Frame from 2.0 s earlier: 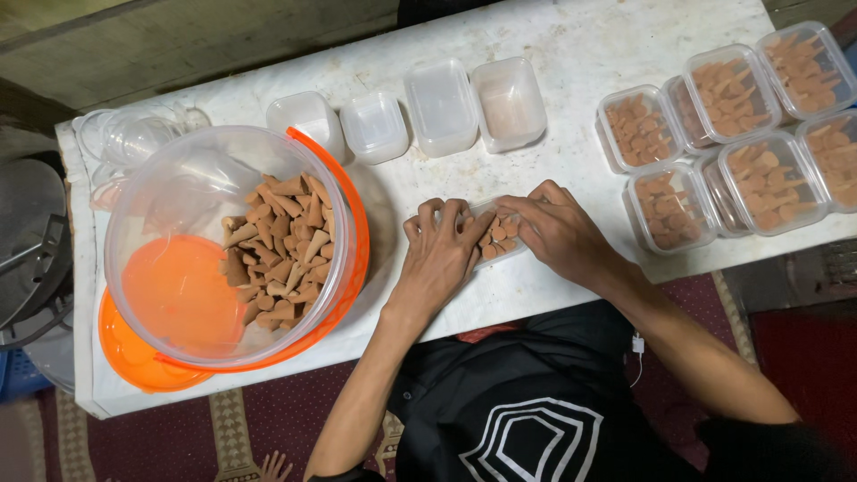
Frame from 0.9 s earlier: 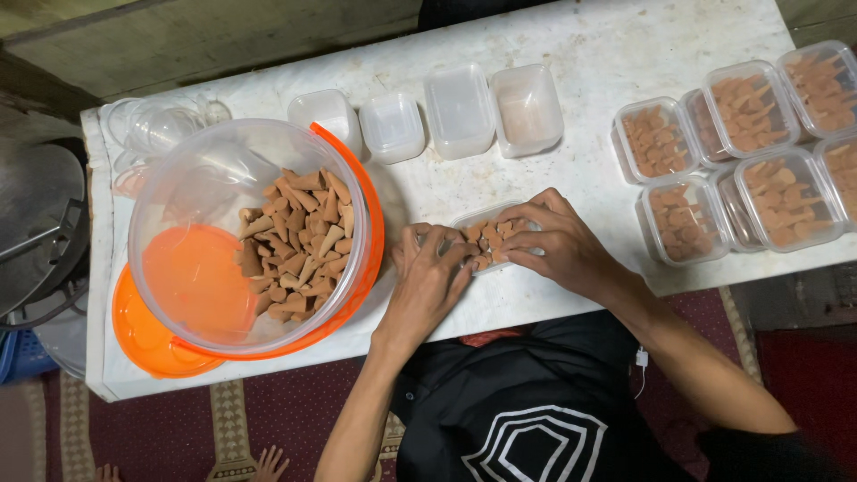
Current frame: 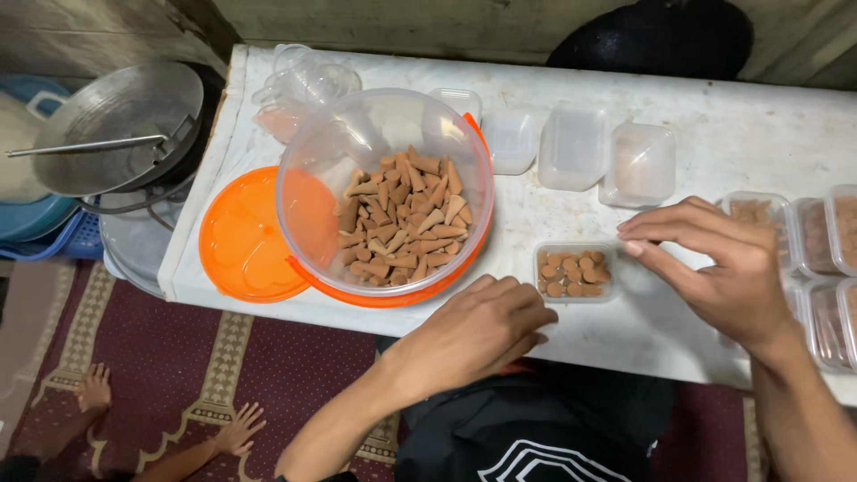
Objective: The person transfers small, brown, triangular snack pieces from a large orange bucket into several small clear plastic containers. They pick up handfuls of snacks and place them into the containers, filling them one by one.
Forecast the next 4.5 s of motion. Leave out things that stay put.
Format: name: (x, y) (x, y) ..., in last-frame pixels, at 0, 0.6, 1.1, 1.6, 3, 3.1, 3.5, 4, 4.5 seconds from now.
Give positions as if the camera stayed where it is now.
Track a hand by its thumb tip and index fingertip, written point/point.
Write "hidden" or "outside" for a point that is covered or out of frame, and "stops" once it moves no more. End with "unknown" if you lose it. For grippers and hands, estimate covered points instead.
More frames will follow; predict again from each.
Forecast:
small handful of brown snack cones: hidden hidden hidden (405, 180) (650, 275) (642, 280) (623, 288) (609, 289) (605, 285)
small handful of brown snack cones: hidden hidden hidden (391, 174) (615, 285) (613, 286) hidden hidden hidden
left hand: (544, 341)/(549, 325) (361, 193)/(362, 185) (373, 211)/(377, 193) (369, 195)/(373, 181) (610, 291)/(630, 282) (611, 295)/(626, 284) (604, 296)/(598, 297) (609, 293)/(608, 291) (590, 294)/(599, 282)
right hand: (624, 243)/(626, 241) (428, 199)/(427, 195) (435, 208)/(439, 206) (435, 207)/(426, 204) (652, 278)/(644, 264) (646, 284)/(636, 273) (626, 292)/(626, 293) (616, 293)/(615, 292) (611, 293)/(614, 282)

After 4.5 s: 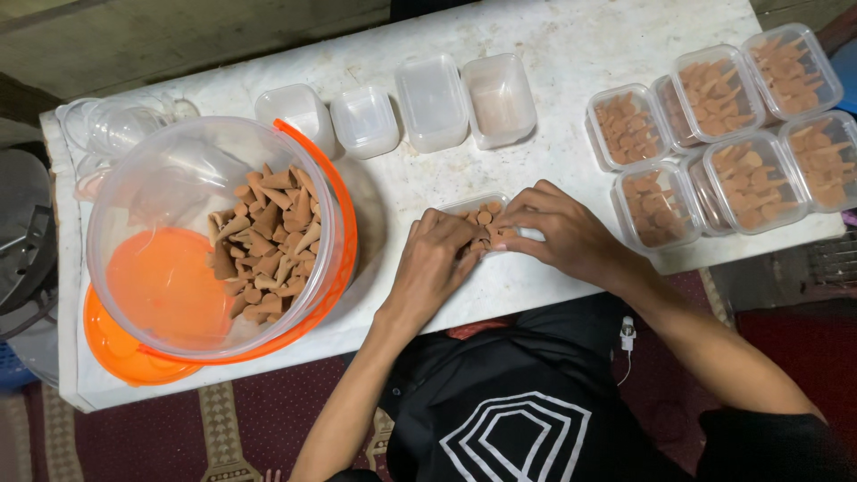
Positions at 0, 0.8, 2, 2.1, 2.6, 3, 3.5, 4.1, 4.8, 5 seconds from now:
left hand: (481, 253)/(484, 238) (470, 249)/(474, 245) (446, 258)/(447, 244) (447, 265)/(449, 241) (449, 249)/(459, 242) (444, 251)/(444, 244) (438, 246)/(446, 227) (440, 245)/(450, 229) (446, 243)/(460, 223) (449, 240)/(464, 217)
right hand: (500, 244)/(501, 231) (507, 237)/(506, 241) (504, 238)/(501, 237) (503, 238)/(500, 237) (492, 235)/(486, 226) (466, 238)/(471, 242) (467, 235)/(473, 242) (475, 233)/(455, 227) (482, 216)/(477, 218) (500, 203)/(493, 205)

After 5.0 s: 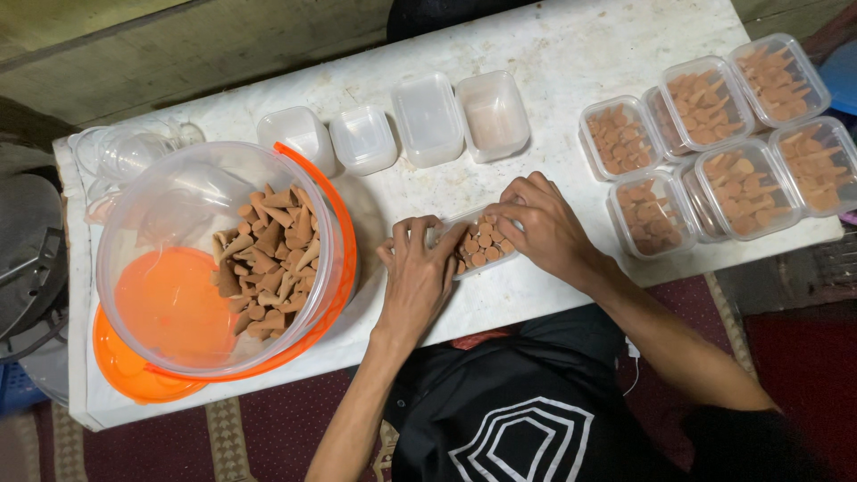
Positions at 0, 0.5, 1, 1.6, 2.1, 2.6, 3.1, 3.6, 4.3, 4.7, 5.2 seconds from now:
left hand: (447, 253)/(461, 230) (456, 253)/(468, 235) (457, 264)/(462, 253) (470, 262)/(469, 259) (477, 261)/(473, 254) (466, 252)/(476, 224) (474, 251)/(475, 238) (480, 251)/(483, 230) (456, 266)/(459, 255) (454, 248)/(456, 243) (442, 243)/(459, 221)
right hand: (497, 215)/(490, 218) (500, 238)/(492, 233) (505, 249)/(498, 247) (499, 254)/(493, 247) (499, 254)/(488, 249) (508, 231)/(478, 229) (506, 237)/(493, 238) (504, 239)/(493, 237) (493, 255)/(489, 248) (498, 234)/(515, 241) (472, 211)/(464, 204)

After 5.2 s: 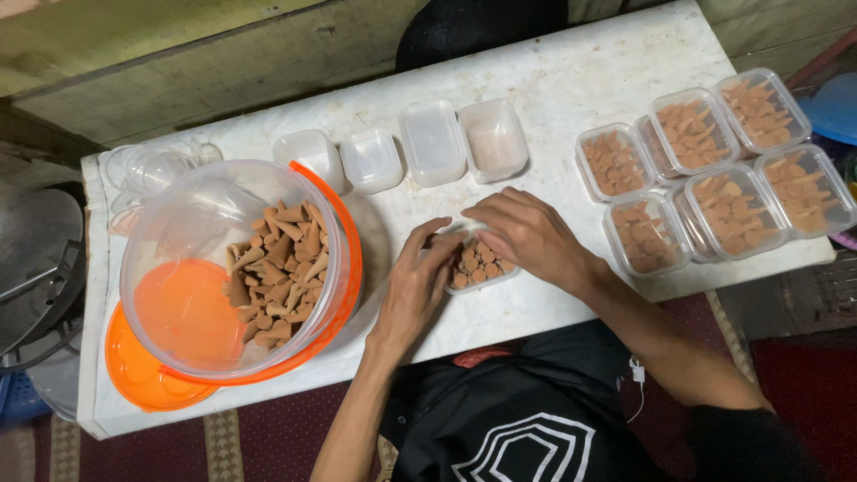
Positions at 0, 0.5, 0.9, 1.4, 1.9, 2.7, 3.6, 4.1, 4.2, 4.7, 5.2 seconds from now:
clear rectangular plastic lid: (433, 139) (433, 139) (430, 137) (429, 139) (440, 181) (466, 211) (478, 253) stops
left hand: (447, 258)/(463, 237) (434, 206)/(429, 180) (436, 207)/(434, 182) (443, 211)/(435, 184) (424, 204)/(396, 168) (417, 211)/(415, 198) (443, 259)/(434, 243) (448, 258)/(437, 247) (445, 258)/(439, 249) (445, 231)/(439, 251) (447, 231)/(438, 251)
right hand: (475, 229)/(468, 222) (444, 173)/(443, 174) (443, 171)/(447, 176) (447, 173)/(446, 176) (453, 182)/(457, 193) (488, 214)/(497, 209) (505, 253)/(511, 227) (507, 257)/(507, 228) (508, 254)/(505, 228) (473, 231)/(492, 237) (473, 231)/(494, 240)

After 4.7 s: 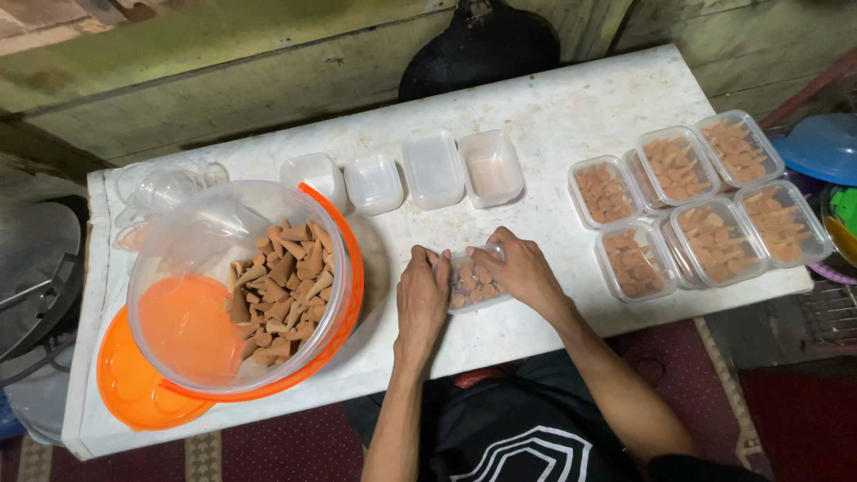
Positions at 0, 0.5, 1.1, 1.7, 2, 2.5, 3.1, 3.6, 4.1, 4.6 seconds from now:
left hand: (443, 251)/(437, 270) (445, 251)/(435, 270) (435, 248)/(432, 274) (435, 281)/(443, 295) (431, 283)/(442, 293) (446, 302)/(433, 267) (477, 307)/(436, 257) (455, 309)/(433, 258) (433, 257)/(440, 256) (434, 254)/(423, 250)
right hand: (470, 251)/(489, 258) (470, 252)/(489, 261) (493, 246)/(499, 263) (513, 276)/(507, 284) (514, 276)/(505, 282) (510, 290)/(506, 251) (492, 305)/(506, 245) (507, 297)/(507, 247) (503, 251)/(498, 249) (497, 266)/(499, 248)

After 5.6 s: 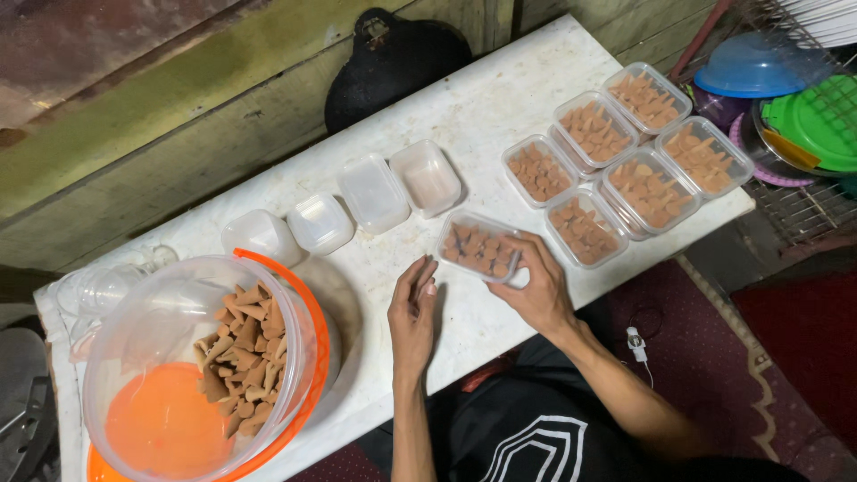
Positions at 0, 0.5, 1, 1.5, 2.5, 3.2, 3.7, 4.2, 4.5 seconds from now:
clear plastic container with snacks: (481, 249) (538, 177) (545, 168) (540, 161) stops
clear rectangular plastic lid: (481, 246) (539, 174) (545, 165) (540, 158) stops
empty clear plastic container: (426, 178) (426, 178) (426, 178) (426, 178) (426, 178) (423, 177) (420, 172) (421, 287) (420, 298)
left hand: (432, 285)/(426, 258) (434, 285)/(435, 268) (437, 284)/(440, 270) (437, 284)/(440, 271) (396, 225)/(396, 208) (408, 212)/(401, 195) (395, 221)/(391, 207) (376, 302)/(383, 300) (386, 323)/(380, 308)
right hand: (485, 274)/(499, 239) (535, 211)/(564, 177) (541, 209)/(573, 176) (545, 203)/(564, 177) (449, 178)/(456, 167) (448, 179)/(452, 174) (453, 169)/(450, 163) (441, 271)/(435, 257) (445, 282)/(439, 261)

